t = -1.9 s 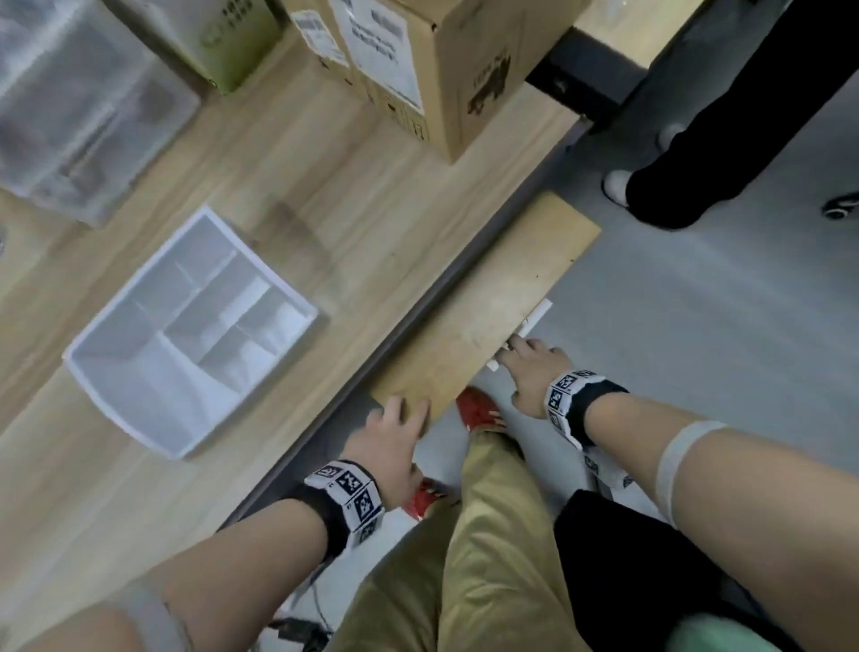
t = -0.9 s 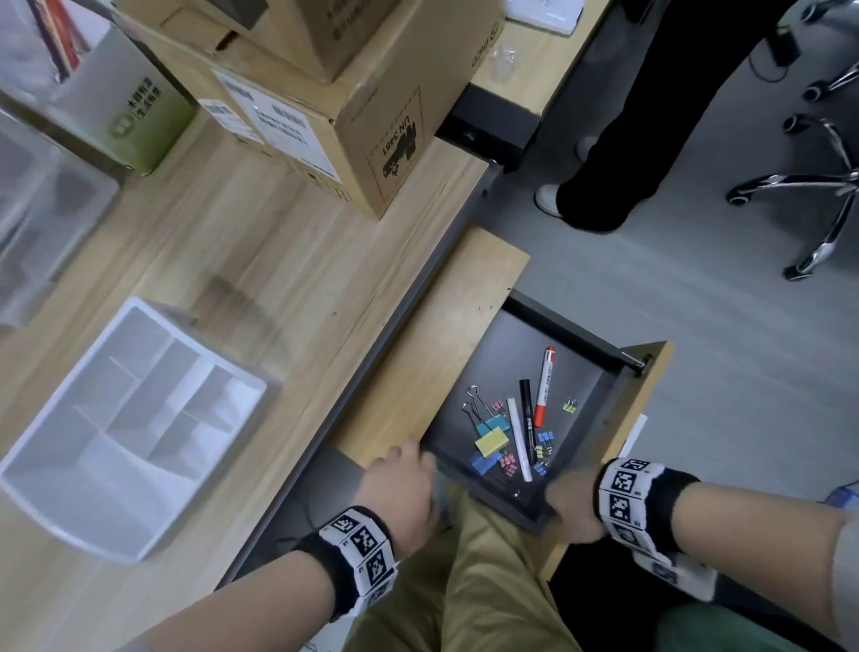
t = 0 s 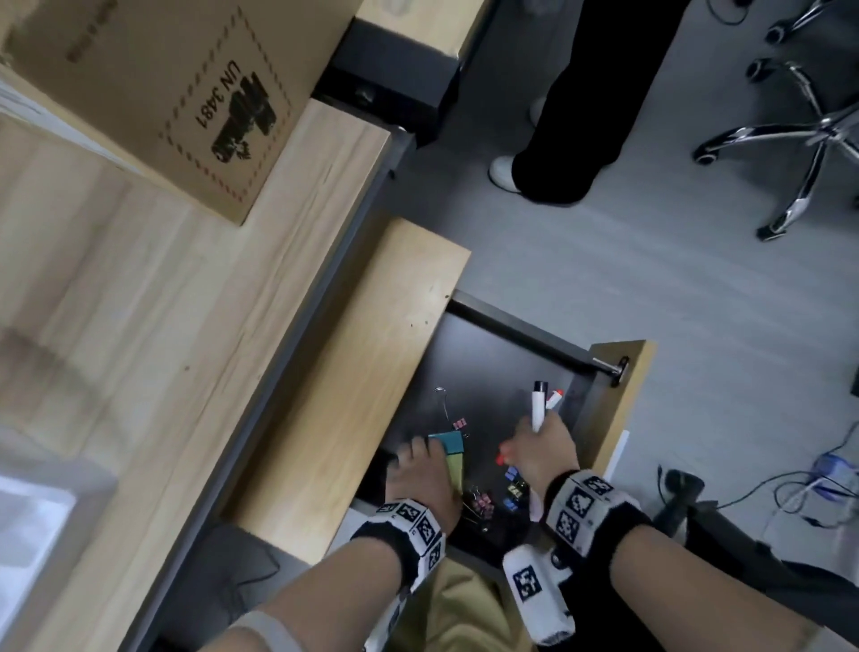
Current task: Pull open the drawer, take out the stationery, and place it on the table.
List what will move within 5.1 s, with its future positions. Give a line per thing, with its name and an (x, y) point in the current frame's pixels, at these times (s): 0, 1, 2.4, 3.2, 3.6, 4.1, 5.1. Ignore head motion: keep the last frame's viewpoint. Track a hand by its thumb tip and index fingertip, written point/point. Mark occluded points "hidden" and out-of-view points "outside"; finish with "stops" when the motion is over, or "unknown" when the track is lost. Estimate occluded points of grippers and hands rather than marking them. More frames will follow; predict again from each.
bunch of three markers (red, black, white): (537, 428) (543, 406) hidden hidden hidden hidden (210, 284)
large teal binder clip: (447, 441) (452, 427) hidden (490, 426) (484, 437) (468, 443) (192, 320)
large yellow binder clip: (455, 469) (460, 463) hidden hidden hidden (452, 509) hidden
left hand: (461, 493)/(432, 445) (449, 467)/(427, 430) (471, 436)/(491, 409) (493, 436)/(482, 415) (491, 455)/(475, 429) (476, 462)/(455, 437) (144, 344)/(105, 332)
right hand: (523, 424)/(520, 425) (529, 413)/(530, 414) (453, 502)/(493, 480) (442, 495)/(490, 481) (470, 468)/(485, 470) (465, 481)/(466, 495) (141, 359)/(136, 342)

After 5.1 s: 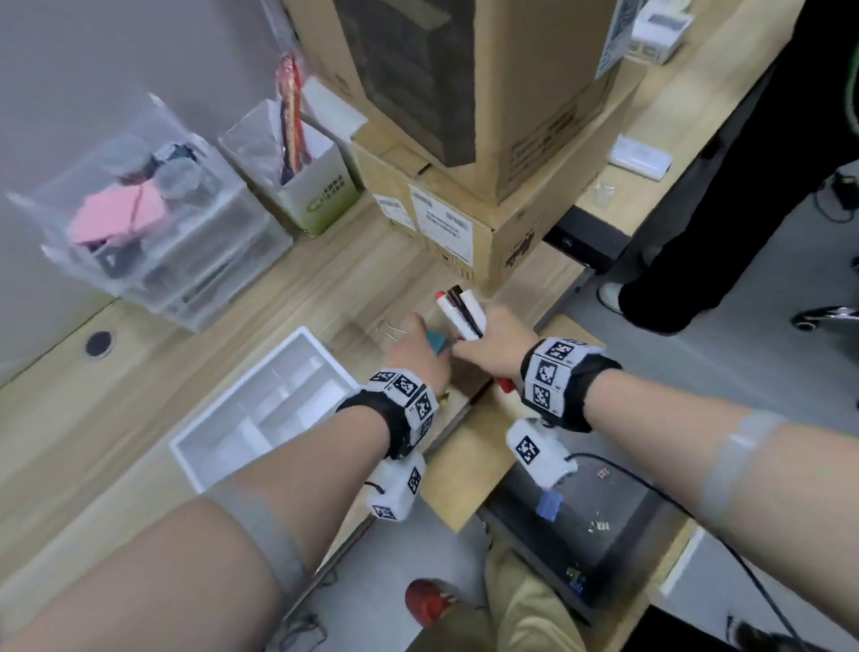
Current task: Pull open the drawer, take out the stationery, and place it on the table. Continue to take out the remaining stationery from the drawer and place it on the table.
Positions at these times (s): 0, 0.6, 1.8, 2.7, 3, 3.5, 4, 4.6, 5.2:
bunch of three markers (red, black, white): (468, 324) (422, 319) (438, 324) stops
large teal binder clip: (436, 341) (392, 313) hidden (394, 317) stops
left hand: (443, 345)/(425, 334) (412, 337)/(376, 319) (559, 506)/(565, 490) (562, 491)/(556, 485) (596, 488)/(614, 472) (580, 476)/(587, 473) (571, 490)/(564, 482) (558, 507)/(547, 507) (549, 512)/(541, 514)
right hand: (455, 351)/(463, 342) (426, 340)/(415, 289) (579, 526)/(594, 512) (568, 573)/(558, 562) (571, 580)/(560, 569) (586, 562)/(577, 549) (571, 570)/(558, 565) (577, 577)/(569, 565) (579, 575)/(575, 571)

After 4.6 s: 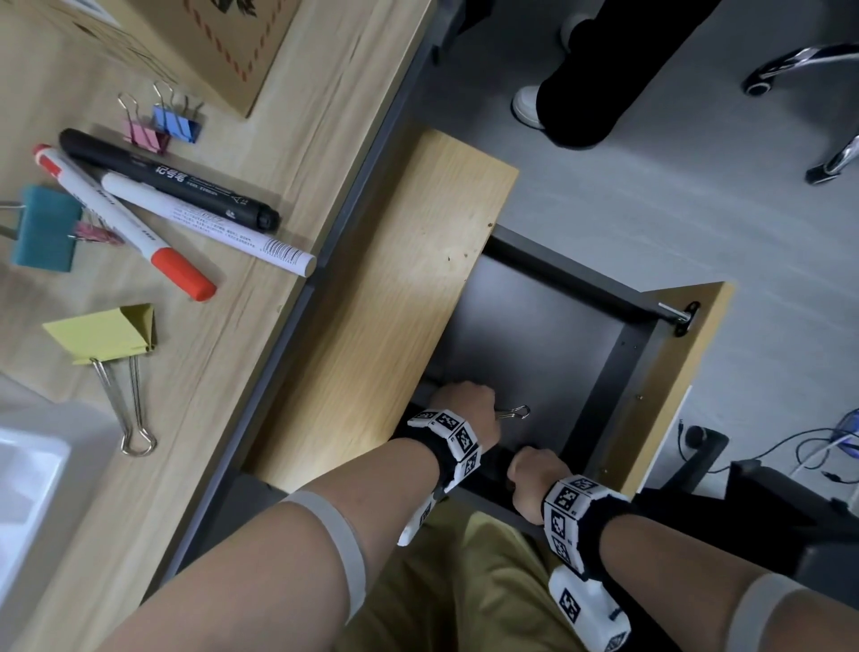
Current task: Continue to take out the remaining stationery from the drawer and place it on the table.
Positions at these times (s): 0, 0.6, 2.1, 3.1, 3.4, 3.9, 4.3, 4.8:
wood-front drawer with white handle: (548, 376) (548, 376) (548, 376) (548, 376) (548, 376) (538, 388) (505, 365) (462, 338)
large blue binder clip: hidden hidden (388, 281) (122, 310) (49, 318) stops
left hand: (493, 417)/(479, 421) (483, 426)/(474, 431) (416, 349)/(396, 342) (47, 266)/outside (159, 267)/(181, 236) (450, 492)/(432, 424) (378, 475)/(373, 414) (341, 503)/(354, 394)
right hand: (528, 490)/(518, 474) (530, 488)/(525, 479) (408, 297)/(406, 293) (92, 308)/(35, 269) (223, 279)/(214, 230) (639, 428)/(661, 441) (598, 347)/(550, 397) (461, 283)/(412, 329)

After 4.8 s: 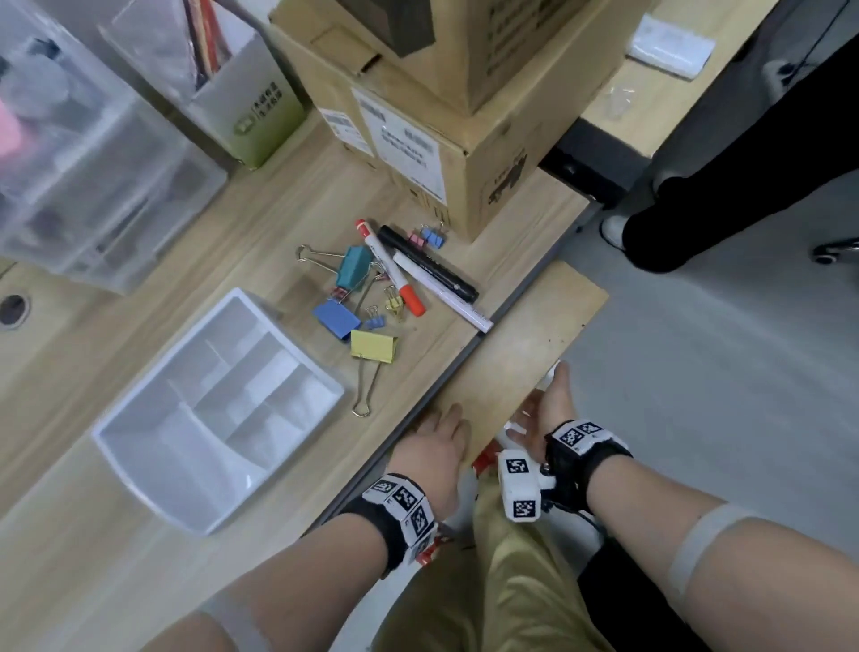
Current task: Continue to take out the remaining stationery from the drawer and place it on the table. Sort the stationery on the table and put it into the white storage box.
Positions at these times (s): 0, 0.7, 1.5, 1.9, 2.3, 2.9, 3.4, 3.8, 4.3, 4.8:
bunch of three markers (red, black, white): (420, 273) (417, 267) (383, 234) (183, 451) (180, 459) (182, 437) (226, 475) stops
large teal binder clip: (354, 266) (354, 266) (354, 266) (354, 266) (354, 266) (354, 266) (354, 266) (354, 266) (354, 266) (332, 282)
large yellow binder clip: (373, 345) (373, 345) (373, 345) (373, 345) (373, 345) (366, 339) (372, 312) (371, 330) (362, 298) (305, 219)
large blue binder clip: (337, 317) (337, 317) (337, 317) (337, 317) (337, 317) (337, 317) (337, 317) (337, 317) (294, 346) (246, 378)
left hand: (445, 484)/(467, 413) (335, 455)/(341, 432) (215, 418)/(230, 420) (80, 502)/(84, 511) (157, 504)/(164, 494) (157, 475)/(154, 453) (172, 470)/(136, 471) (169, 384)/(147, 359) (313, 314)/(313, 300) (248, 291)/(231, 301)
right hand: (558, 359)/(510, 381) (422, 308)/(441, 268) (361, 263)/(384, 262) (148, 490)/(175, 479) (164, 498)/(149, 498) (334, 354)/(379, 311) (379, 332)/(371, 285) (385, 317)/(369, 272) (351, 329)/(363, 292) (287, 267)/(314, 235)

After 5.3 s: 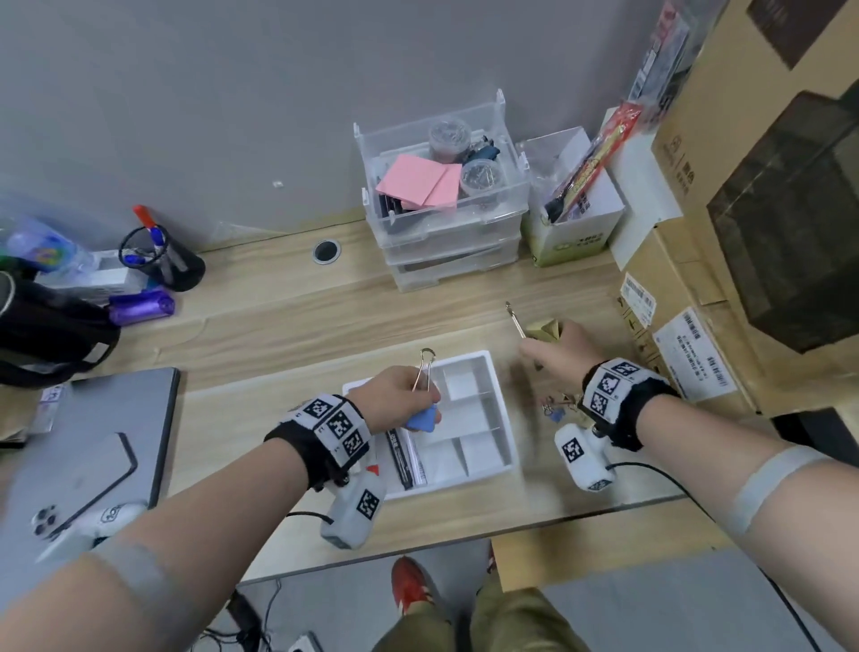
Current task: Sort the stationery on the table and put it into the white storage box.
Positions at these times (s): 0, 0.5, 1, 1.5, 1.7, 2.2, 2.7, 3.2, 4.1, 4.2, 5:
large teal binder clip: (523, 393) (499, 407) (473, 422) stops
large yellow binder clip: (544, 331) (468, 403) (479, 399) (471, 382) (475, 405) (466, 400) (461, 410) stops
large blue binder clip: (421, 418) (436, 422) (437, 426) (449, 422) (445, 424) (436, 431) stops
bunch of small colorful binder clips: (556, 410) (556, 410) (556, 410) (556, 410) (556, 410) (556, 410) (556, 410) (556, 410) hidden hidden (580, 398)
left hand: (430, 400)/(434, 402) (431, 411)/(443, 410) (423, 408)/(428, 414) (432, 406)/(430, 410) (450, 408)/(445, 408) (455, 404)/(452, 403) (460, 397)/(450, 383) (475, 381)/(473, 358) (549, 402)/(552, 393) (550, 403)/(553, 402) (545, 393)/(547, 385)
right hand: (522, 350)/(531, 349) (470, 410)/(466, 413) (494, 412)/(480, 396) (506, 390)/(501, 399) (504, 378)/(487, 387) (481, 389)/(485, 399) (471, 391)/(462, 376) (523, 386)/(530, 344) (554, 421)/(557, 387) (554, 415)/(556, 396) (551, 412)/(552, 401)

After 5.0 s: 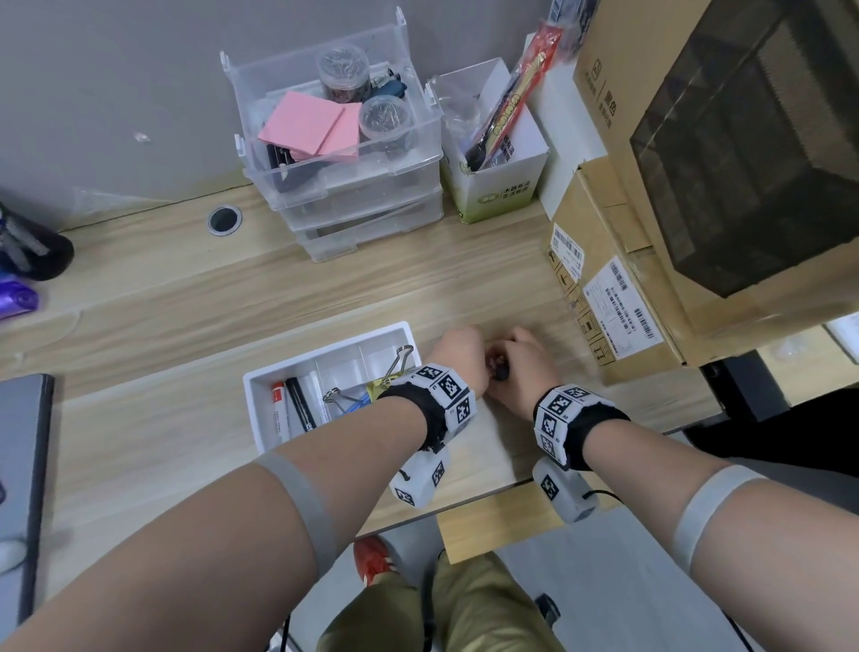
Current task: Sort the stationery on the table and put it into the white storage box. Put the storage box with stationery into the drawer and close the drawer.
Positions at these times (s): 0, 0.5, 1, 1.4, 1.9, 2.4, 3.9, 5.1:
wood-front drawer with white handle: hidden hidden hidden (566, 535) (566, 535) (566, 535) (566, 535) (586, 575)
bunch of small colorful binder clips: (499, 368) (506, 349) (513, 343) (477, 364) (409, 405) (347, 443) (373, 438) (373, 438)
left hand: (476, 361)/(478, 352) (479, 362)/(496, 343) (463, 356)/(492, 326) (246, 309)/(260, 289) (251, 433)/(255, 439) (254, 443)/(265, 445) (272, 516)/(257, 517) (305, 509)/(268, 517)
right hand: (484, 380)/(485, 369) (489, 371)/(484, 351) (495, 365)/(494, 356) (450, 358)/(450, 355) (358, 470)/(358, 466) (344, 435)/(350, 446) (589, 588)/(589, 559) (584, 638)/(587, 602)

